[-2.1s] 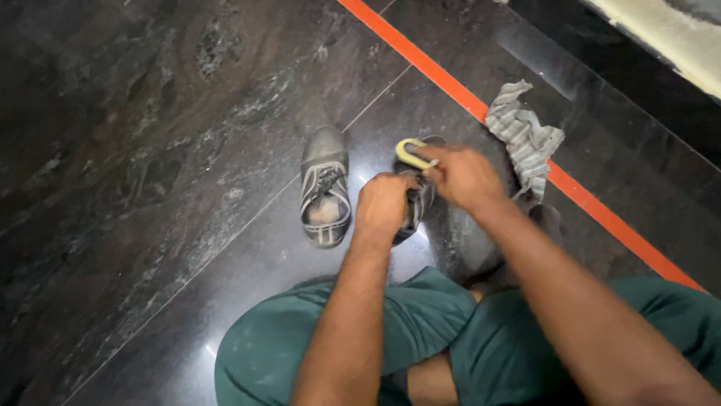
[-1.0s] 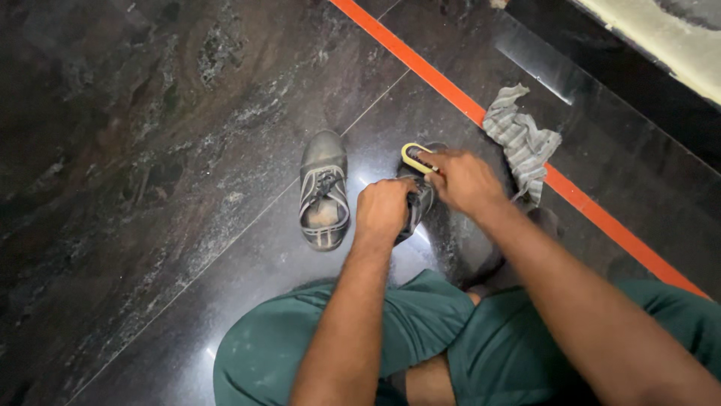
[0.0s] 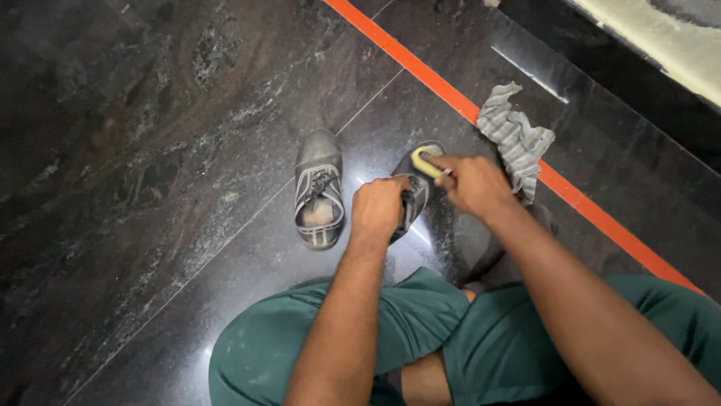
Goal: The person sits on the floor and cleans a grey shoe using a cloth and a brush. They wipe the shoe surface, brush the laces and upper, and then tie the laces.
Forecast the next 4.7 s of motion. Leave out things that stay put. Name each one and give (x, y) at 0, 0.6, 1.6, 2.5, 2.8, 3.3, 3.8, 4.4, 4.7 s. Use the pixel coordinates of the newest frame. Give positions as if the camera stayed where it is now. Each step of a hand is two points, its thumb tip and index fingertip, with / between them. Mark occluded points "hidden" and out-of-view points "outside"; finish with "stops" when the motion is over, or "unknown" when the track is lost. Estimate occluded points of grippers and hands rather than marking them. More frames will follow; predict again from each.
dark grey lace-up shoe: (410, 192) (415, 185) (410, 190) (412, 221) (395, 213) (390, 205) (385, 192) (387, 197) (394, 203)
yellow shoe brush: (430, 164) (449, 157) (427, 148) (437, 194) (424, 199) (420, 183) (413, 172) (400, 186) (408, 153)
left hand: (395, 195)/(408, 185) (395, 192)/(407, 184) (393, 196)/(406, 187) (373, 192)/(371, 184) (411, 185)/(402, 172) (400, 188)/(392, 182) (383, 169)/(383, 161) (381, 168)/(385, 162) (387, 173)/(387, 164)
right hand: (440, 175)/(432, 153) (456, 175)/(446, 152) (438, 165)/(424, 145) (445, 195)/(440, 180) (421, 205)/(422, 176) (417, 188)/(421, 162) (408, 187)/(419, 152) (397, 208)/(405, 171) (403, 170)/(414, 138)

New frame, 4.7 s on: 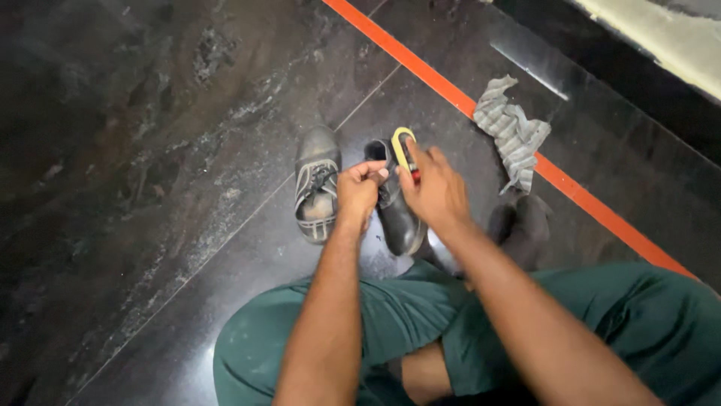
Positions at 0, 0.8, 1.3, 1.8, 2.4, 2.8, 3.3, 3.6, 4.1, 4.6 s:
dark grey lace-up shoe: (393, 203) (395, 205) (398, 205) (409, 169) (398, 192) (379, 201) stops
yellow shoe brush: (406, 153) (404, 143) (416, 149) (450, 118) (445, 153) (432, 165) (424, 175) (426, 166) (428, 165) (433, 172)
left hand: (386, 173)/(386, 164) (383, 177)/(383, 171) (388, 178)/(388, 171) (399, 164)/(402, 154) (406, 195)/(419, 185) (421, 205)/(421, 191) (419, 197)/(401, 157) (414, 192)/(398, 159) stops
right hand: (401, 170)/(411, 138) (397, 155)/(410, 129) (408, 163)/(422, 138) (452, 126)/(456, 94) (449, 164)/(450, 141) (437, 177)/(435, 154) (425, 184)/(423, 157) (429, 185)/(426, 157) (432, 182)/(428, 156) (437, 189)/(425, 163)

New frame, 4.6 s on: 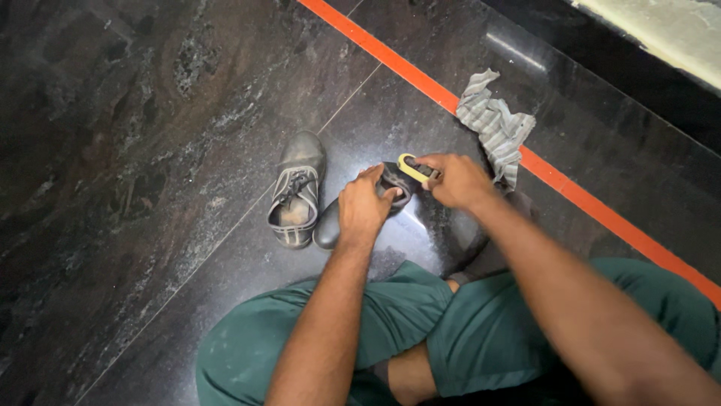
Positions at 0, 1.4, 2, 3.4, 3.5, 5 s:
dark grey lace-up shoe: (362, 205) (361, 206) (361, 205) (369, 207) (371, 207) (380, 163)
left hand: (399, 191)/(380, 163) (396, 193)/(379, 164) (395, 192)/(378, 164) (386, 187)/(394, 176) (392, 192)/(391, 176) (397, 201)/(391, 200)
right hand: (423, 188)/(410, 161) (423, 187)/(408, 162) (425, 183)/(410, 161) (421, 174)/(416, 147) (423, 175)/(418, 151) (412, 176)/(417, 162)

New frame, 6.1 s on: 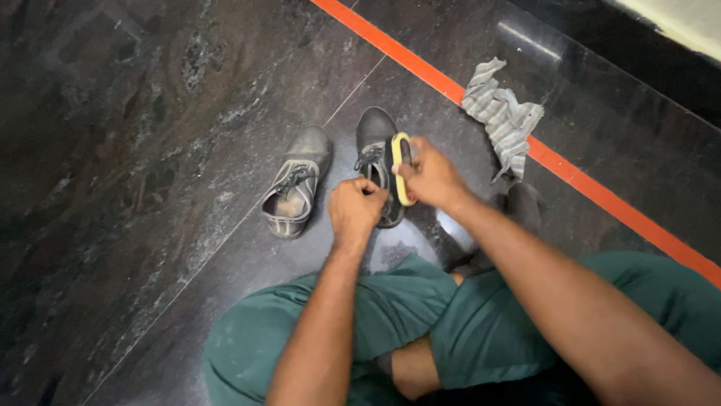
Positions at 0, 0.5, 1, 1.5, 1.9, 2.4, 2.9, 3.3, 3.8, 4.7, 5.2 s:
dark grey lace-up shoe: (379, 165) (374, 162) (377, 162) (377, 162) (375, 163) (378, 164) (376, 163) (376, 161) (401, 179) stops
yellow shoe brush: (401, 169) (402, 197) (399, 142) (396, 158) (396, 165) (394, 139) (396, 135) (400, 158) (405, 137) (404, 147) (413, 136)
right hand: (398, 172)/(408, 150) (396, 193)/(405, 174) (390, 142)/(401, 118) (390, 159)/(404, 134) (391, 167)/(404, 141) (391, 152)/(397, 120) (387, 149)/(393, 117) (392, 169)/(402, 137) (415, 157)/(409, 135) (419, 161)/(408, 139) (421, 158)/(413, 136)

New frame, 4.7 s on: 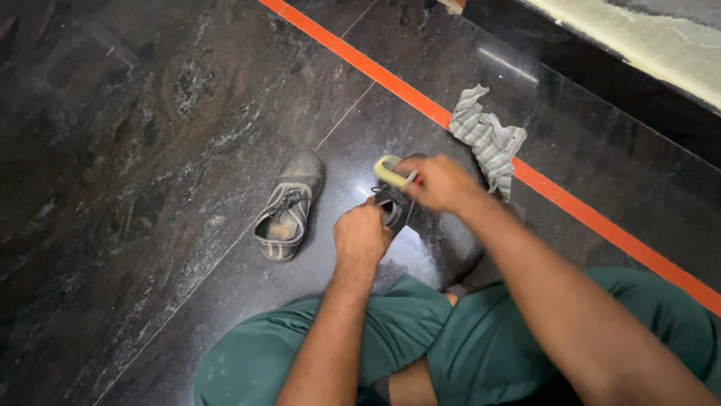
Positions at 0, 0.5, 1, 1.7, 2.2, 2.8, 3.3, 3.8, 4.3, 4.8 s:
dark grey lace-up shoe: (393, 203) (396, 203) (395, 205) (395, 204) (391, 197) (385, 185) (394, 179) (397, 179) (400, 178) (386, 194)
yellow shoe brush: (395, 173) (404, 162) (401, 169) (402, 172) (417, 167) (456, 154) (504, 125) (519, 125) (526, 127) (526, 127)
left hand: (379, 224)/(371, 208) (382, 227)/(371, 207) (380, 228)/(371, 209) (381, 224)/(372, 208) (380, 220)/(374, 216) (386, 203)/(380, 191) (391, 207)/(389, 182) (391, 208)/(392, 179) (391, 208)/(385, 180) (365, 214)/(357, 200)
right hand: (410, 185)/(399, 164) (412, 182)/(403, 160) (415, 182)/(403, 161) (418, 185)/(406, 162) (424, 189)/(418, 165) (464, 145)/(456, 145) (519, 123)/(505, 122) (527, 133)/(530, 129) (406, 205)/(405, 167) (411, 201)/(402, 172)

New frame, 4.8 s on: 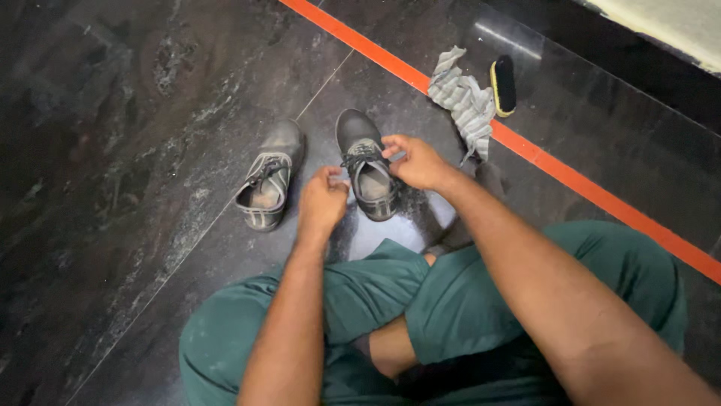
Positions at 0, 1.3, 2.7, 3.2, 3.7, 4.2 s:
left hand: (344, 183)/(337, 170) (343, 155)/(347, 156) (349, 171)/(348, 159) (348, 170)/(347, 169) stops
right hand: (391, 170)/(382, 141) (376, 178)/(372, 157) (372, 176)/(377, 165) (371, 177)/(377, 165) (374, 178)/(378, 166) (369, 178)/(369, 160)

